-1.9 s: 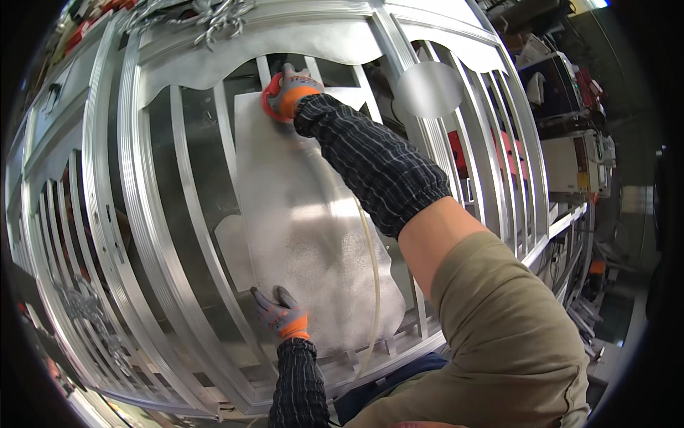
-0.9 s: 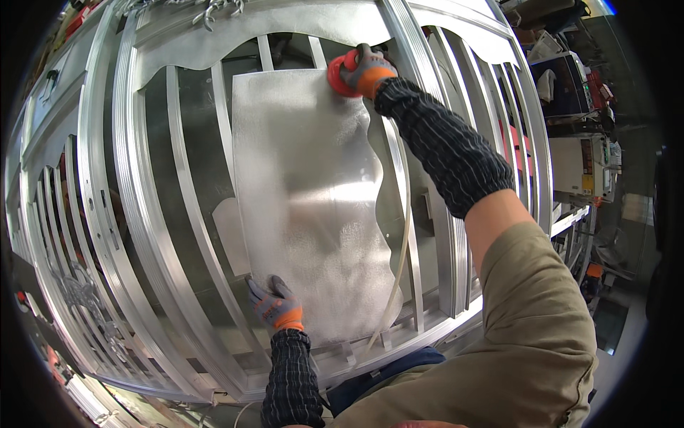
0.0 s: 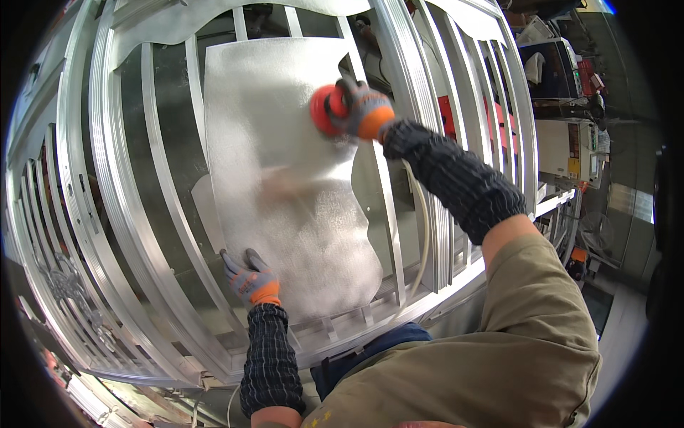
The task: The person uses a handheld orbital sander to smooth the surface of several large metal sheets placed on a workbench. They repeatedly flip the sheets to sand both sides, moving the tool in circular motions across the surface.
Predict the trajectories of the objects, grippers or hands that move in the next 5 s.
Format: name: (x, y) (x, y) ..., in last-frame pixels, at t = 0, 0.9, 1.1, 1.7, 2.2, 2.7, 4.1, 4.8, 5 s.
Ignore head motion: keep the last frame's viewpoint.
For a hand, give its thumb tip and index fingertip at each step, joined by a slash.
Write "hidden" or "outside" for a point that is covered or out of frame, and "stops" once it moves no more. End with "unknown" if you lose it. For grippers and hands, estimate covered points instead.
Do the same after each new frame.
red orbital sander: (332, 109) (334, 172) (336, 159) (364, 226) (321, 160) (314, 121) (281, 191) (270, 122) (274, 64)
right hand: (331, 120)/(341, 86) (339, 192)/(336, 158) (335, 176)/(341, 138) (369, 247)/(367, 218) (320, 171)/(327, 137) (306, 126)/(323, 91) (293, 213)/(276, 175) (270, 139)/(271, 96) (264, 68)/(281, 38)

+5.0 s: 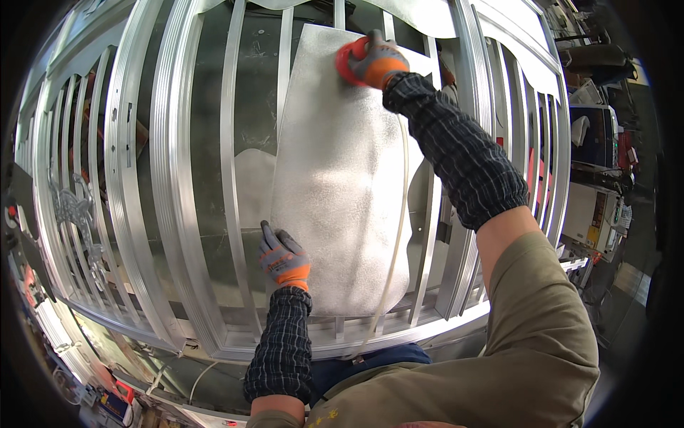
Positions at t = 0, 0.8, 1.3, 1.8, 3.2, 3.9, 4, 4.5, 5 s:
red orbital sander: (357, 61) (334, 54) (328, 37) (320, 57) (364, 194) (421, 318) (424, 322) (446, 335) (428, 407)
left hand: (284, 235)/(262, 222) (281, 236)/(261, 224) (282, 235)/(261, 223) (287, 233)/(263, 220) (286, 219)/(267, 209) (303, 222)/(280, 217) (309, 223)/(286, 214) (298, 251)/(281, 245) (381, 391)/(371, 372)
right hand: (348, 61)/(368, 39) (329, 55)/(347, 28) (316, 34)/(338, 14) (311, 58)/(330, 28) (363, 205)/(374, 171) (417, 322)/(442, 299) (424, 325)/(452, 306) (449, 343)/(486, 322) (451, 412)/(431, 398)

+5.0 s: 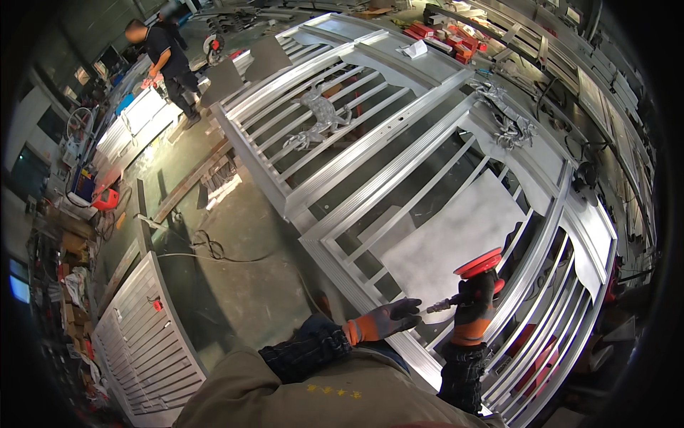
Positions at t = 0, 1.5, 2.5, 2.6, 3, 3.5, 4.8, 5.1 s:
red orbital sander: (479, 273) (242, 191) (218, 162) (220, 160) (233, 145) (240, 131) (277, 108) (292, 110)
silver deer ornament: (322, 110) (322, 110) (332, 115) (334, 118) (321, 100) (357, 74) (379, 76) (379, 76)
left hand: (413, 322)/(418, 306) (228, 222)/(229, 218) (198, 171)/(198, 175) (201, 168)/(201, 172) (213, 151)/(213, 153) (223, 133)/(225, 135) (255, 126)/(262, 119) (226, 111)/(219, 112)
right hand: (490, 278)/(482, 269) (237, 195)/(244, 199) (316, 166)/(324, 177) (320, 165)/(326, 179) (322, 144)/(317, 151) (354, 107)/(351, 114) (278, 107)/(279, 111) (300, 106)/(292, 109)

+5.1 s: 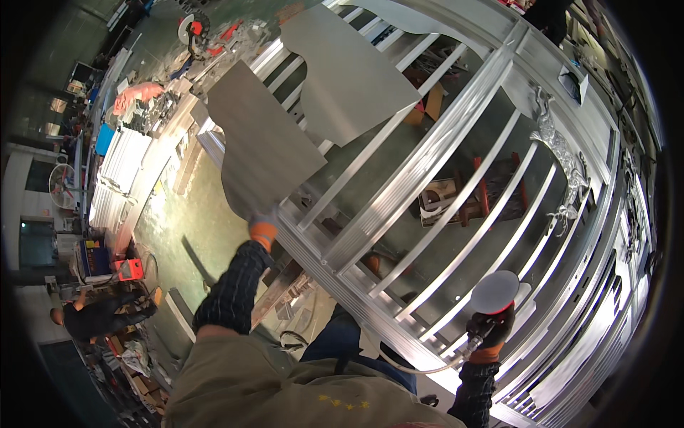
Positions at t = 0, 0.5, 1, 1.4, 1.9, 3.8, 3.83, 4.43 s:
red orbital sander: (495, 299) (465, 306) (473, 340) (495, 387) (491, 405) (485, 326) (490, 324) (497, 324)
dull gray wavy-edged metal sheet: (262, 139) (252, 144) (270, 154) (461, 244) (486, 267) (494, 270) stops
left hand: (277, 202)/(258, 198) (221, 192)/(231, 195) (226, 221)/(222, 201) (359, 314)/(366, 292) (415, 294)/(420, 287) (447, 267)/(432, 241) (446, 267)/(431, 241) (441, 261)/(428, 238)
right hand: (514, 303)/(496, 299) (484, 309)/(466, 303) (489, 346)/(481, 325) (502, 388)/(502, 376) (499, 414)/(498, 394) (478, 328)/(498, 324) (485, 326)/(504, 323) (495, 326)/(512, 323)

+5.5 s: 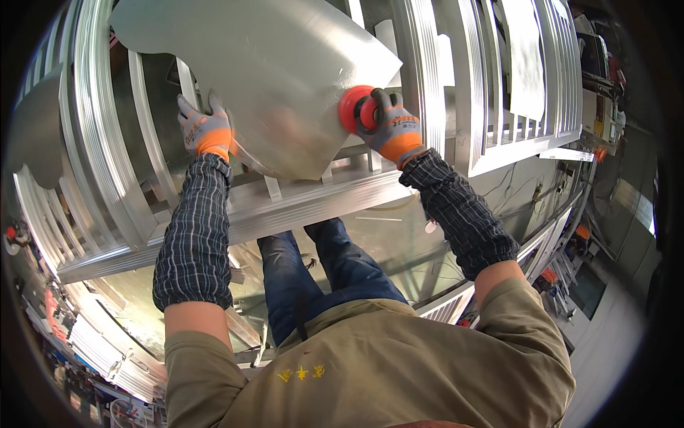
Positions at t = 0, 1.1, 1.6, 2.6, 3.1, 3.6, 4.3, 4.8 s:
red orbital sander: (362, 110) (261, 132) (237, 128) (280, 69) (331, 47) (357, 46) (300, 155) (369, 77)
dull gray wavy-edged metal sheet: (273, 66) (231, 104) (212, 29) stops
left hand: (213, 94)/(178, 98) (203, 103)/(184, 102) (206, 184)/(195, 169) (208, 184)/(200, 172) (207, 190)/(196, 176) (206, 186)/(196, 174) (205, 188)/(195, 176) (221, 183)/(199, 167)
right hand: (356, 138)/(365, 100) (271, 157)/(266, 123) (247, 151)/(236, 115) (279, 86)/(296, 52) (321, 54)/(347, 33) (341, 55)/(367, 35) (305, 175)/(308, 135) (363, 75)/(389, 54)

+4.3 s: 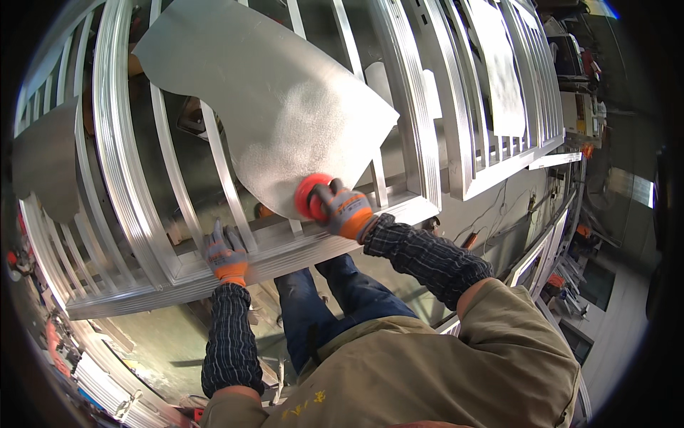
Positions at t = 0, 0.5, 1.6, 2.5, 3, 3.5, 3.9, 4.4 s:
red orbital sander: (316, 198) (370, 124) (327, 104) (273, 112) (250, 176) (241, 152) (272, 35) (254, 62)
dull gray wavy-edged metal sheet: (273, 105) (273, 105) (260, 93) (249, 102) (251, 96) (247, 89) (249, 90) (223, 84)
left hand: (228, 231)/(218, 221) (244, 227)/(223, 212) (299, 207)/(279, 215) (300, 204)/(280, 210) (302, 203)/(281, 209) (302, 205)/(284, 211) (302, 207)/(283, 213) (304, 205)/(271, 206)
right hand: (322, 215)/(321, 180) (365, 123)/(385, 102) (326, 113)/(325, 77) (274, 124)/(270, 87) (260, 188)/(239, 158) (249, 162)/(232, 127) (263, 42)/(276, 18) (253, 71)/(261, 40)

